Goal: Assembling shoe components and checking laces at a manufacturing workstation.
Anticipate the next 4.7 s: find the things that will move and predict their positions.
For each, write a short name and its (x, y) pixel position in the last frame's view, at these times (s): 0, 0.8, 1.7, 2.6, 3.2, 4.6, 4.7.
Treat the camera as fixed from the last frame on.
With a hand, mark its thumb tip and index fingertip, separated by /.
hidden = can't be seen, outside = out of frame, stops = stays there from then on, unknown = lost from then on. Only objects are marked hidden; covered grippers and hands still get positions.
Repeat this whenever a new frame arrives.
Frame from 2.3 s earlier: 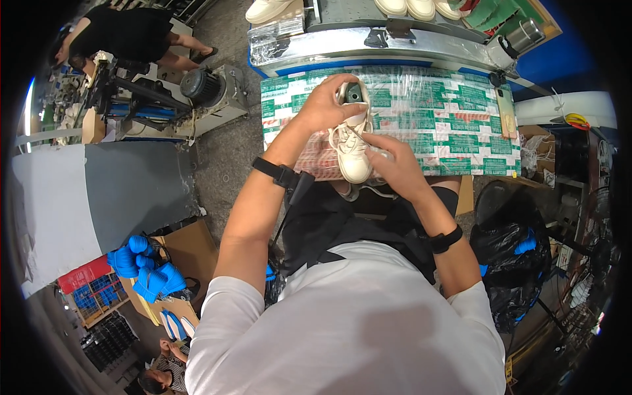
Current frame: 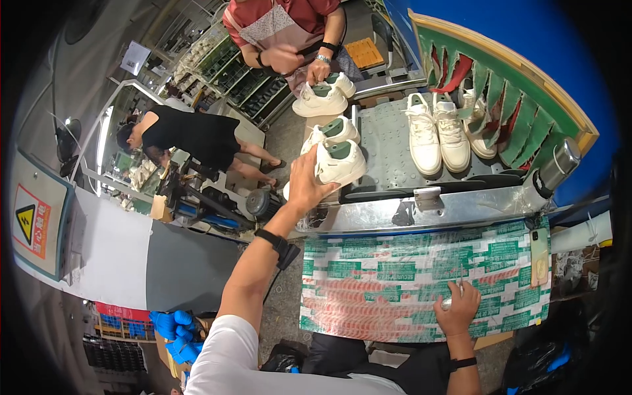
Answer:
white sneaker with green lining: (424, 136) (413, 142) (394, 290) (375, 307) (375, 311) (379, 300) (376, 300)
lacing hook with wrapped handle: (447, 302) (452, 301) (462, 302) (452, 317) stops
left hand: (336, 186)/(316, 146) (409, 129)/(405, 124) (398, 299)/(377, 266) (375, 366)/(379, 365) (369, 284)/(369, 279) (374, 297)/(375, 299) (360, 274)/(366, 278)
right hand: (443, 298)/(453, 285) (426, 292)/(436, 281) (451, 290)/(461, 280) (386, 295)/(400, 280) (363, 359)/(367, 345) (419, 271)/(413, 273) (443, 261)/(430, 262)

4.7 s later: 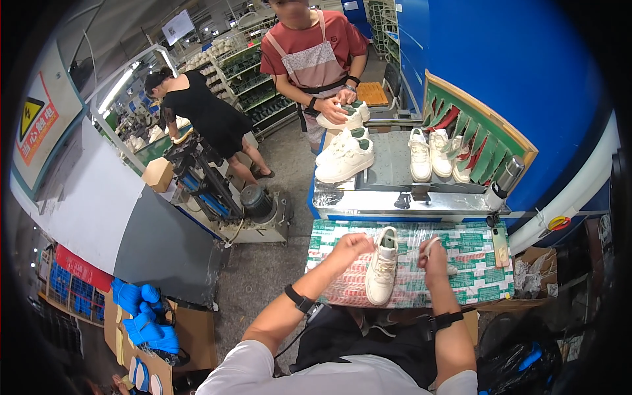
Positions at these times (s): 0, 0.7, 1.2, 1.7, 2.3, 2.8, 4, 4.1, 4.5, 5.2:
lacing hook with wrapped handle: (447, 270) (434, 277) (393, 290) (389, 275) (400, 282) (408, 305) (405, 289) (403, 287) (402, 290) (392, 279)
left hand: (372, 241)/(375, 246) (375, 261)/(377, 250) (388, 242)/(383, 234) (392, 248)/(386, 231) (392, 253)/(383, 234) stops
right hand: (430, 243)/(419, 244) (424, 279)/(437, 268) (387, 296)/(393, 273) (379, 283)/(386, 262) (390, 289)/(402, 263) (398, 311)/(408, 282) (392, 300)/(403, 272) (390, 295)/(402, 267) (393, 298)/(402, 277) (377, 289)/(385, 268)

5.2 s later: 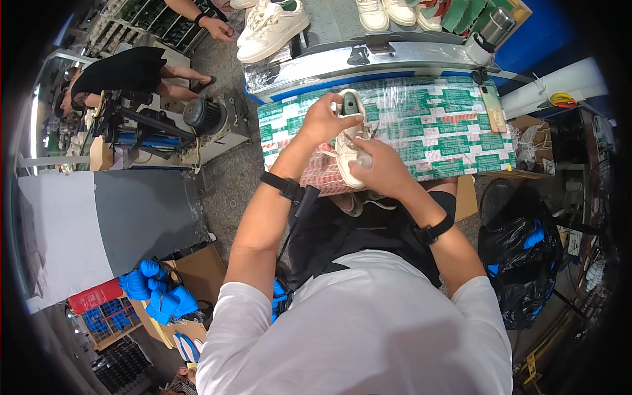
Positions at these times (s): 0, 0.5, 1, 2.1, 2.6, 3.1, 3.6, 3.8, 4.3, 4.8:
white sneaker with green lining: (351, 140) (346, 133) (348, 140) (330, 141) (276, 55) (278, 46) (279, 40) (279, 41) (278, 40) (277, 35)
lacing hook with wrapped handle: (363, 158) (357, 161) (358, 165) (419, 133) (420, 136) stops
left hand: (360, 121)/(340, 104) (354, 118)/(338, 101) (358, 123)/(342, 106) (329, 128)/(301, 119) (286, 58)/(269, 35) (292, 49)/(267, 38) (286, 41)/(267, 32) (291, 47)/(268, 34) (285, 45)/(271, 29) (280, 38)/(263, 29)
right hand: (351, 170)/(353, 140) (353, 174)/(352, 144) (350, 174)/(352, 141) (413, 131)/(423, 115) (415, 134)/(423, 122) stops

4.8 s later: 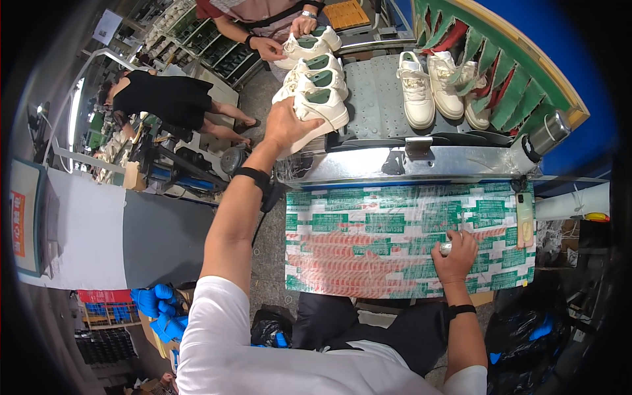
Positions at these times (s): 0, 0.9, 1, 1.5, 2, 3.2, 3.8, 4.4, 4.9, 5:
white sneaker with green lining: (316, 116) (313, 116) (311, 117) (305, 129) stops
white sneaker with green lining: (416, 91) (416, 91) (416, 91) (416, 91) (408, 94) (365, 258) (356, 259) (360, 263) (364, 254) (363, 253)
lacing hook with wrapped handle: (445, 248) (445, 244) (445, 243) (441, 245) (438, 252) (449, 245) (434, 262) (380, 276) (382, 251) (379, 248)
left hand: (318, 122)/(302, 106) (323, 130)/(296, 101) (321, 130)/(293, 100) (412, 107)/(391, 72) (417, 86)/(396, 77) (358, 244)/(354, 237) (371, 308)/(373, 301) (360, 250)/(355, 245) (347, 238)/(345, 229) (358, 244)/(355, 236)
right hand: (440, 245)/(451, 233) (440, 243)/(450, 232) (440, 240)/(450, 230) (437, 242)/(448, 233) (433, 248)/(445, 237) (438, 244)/(452, 231) (424, 260)/(440, 243) (367, 280)/(370, 254) (372, 251)/(375, 239) (370, 250)/(374, 239)

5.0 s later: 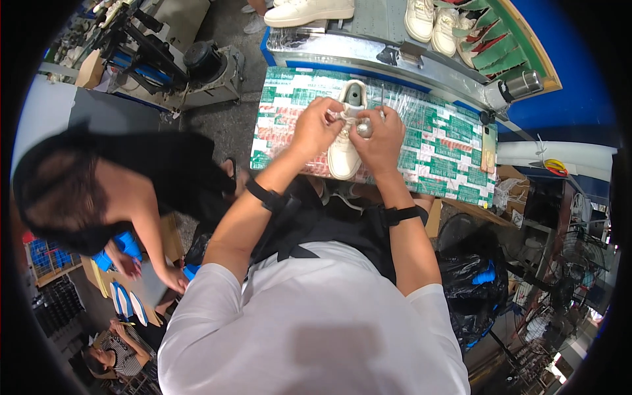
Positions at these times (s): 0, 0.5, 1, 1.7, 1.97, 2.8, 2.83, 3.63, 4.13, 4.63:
lacing hook with wrapped handle: (364, 128) (413, 132) (351, 161) (348, 151) (357, 165) (368, 160) (367, 159) (375, 165) (367, 188) (342, 164)
left hand: (342, 122)/(340, 114) (324, 93)/(323, 97) (352, 115)/(358, 87) (356, 117)/(360, 101) (356, 111)/(359, 94) (357, 115)/(358, 96) (358, 114)/(358, 95) stops
right hand: (354, 129)/(361, 118) (426, 117)/(419, 114) (342, 168)/(357, 125) (330, 165)/(341, 133) (342, 175)/(344, 147) (345, 173)/(356, 136) (345, 169)/(360, 134) (360, 171)/(373, 138) (356, 189)/(369, 152) (336, 168)/(349, 130)

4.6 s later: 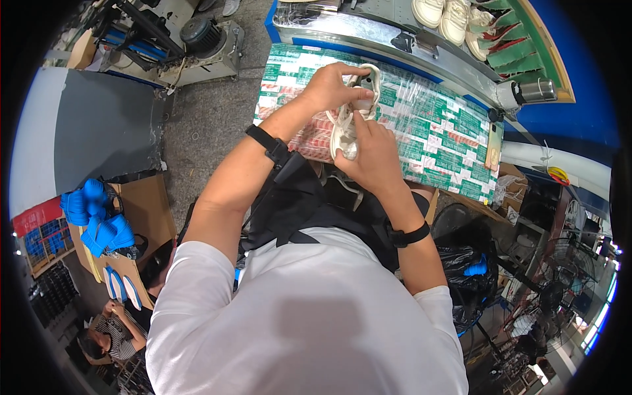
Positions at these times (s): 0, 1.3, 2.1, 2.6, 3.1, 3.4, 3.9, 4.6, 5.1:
white sneaker with green lining: (353, 117) (355, 111) (343, 103) (347, 103) (344, 100) (343, 102) (326, 2) (324, 5) (339, 2)
lacing hook with wrapped handle: (349, 148) (399, 153) (418, 146) (418, 145) (419, 140) (420, 144) (419, 144) (416, 143) (414, 142)
left hand: (369, 96)/(366, 72) (368, 117)/(339, 78) (360, 108)/(344, 78) (359, 108)/(342, 78) (358, 109)/(338, 77) (355, 111)/(338, 79) (328, 21)/outside (322, 18)/outside (392, 19)/outside
right hand: (341, 152)/(359, 112) (390, 149)/(418, 129) (417, 141)/(427, 131) (417, 141)/(427, 131) (416, 138)/(426, 128) (418, 138)/(428, 130) (417, 139)/(427, 131) stops

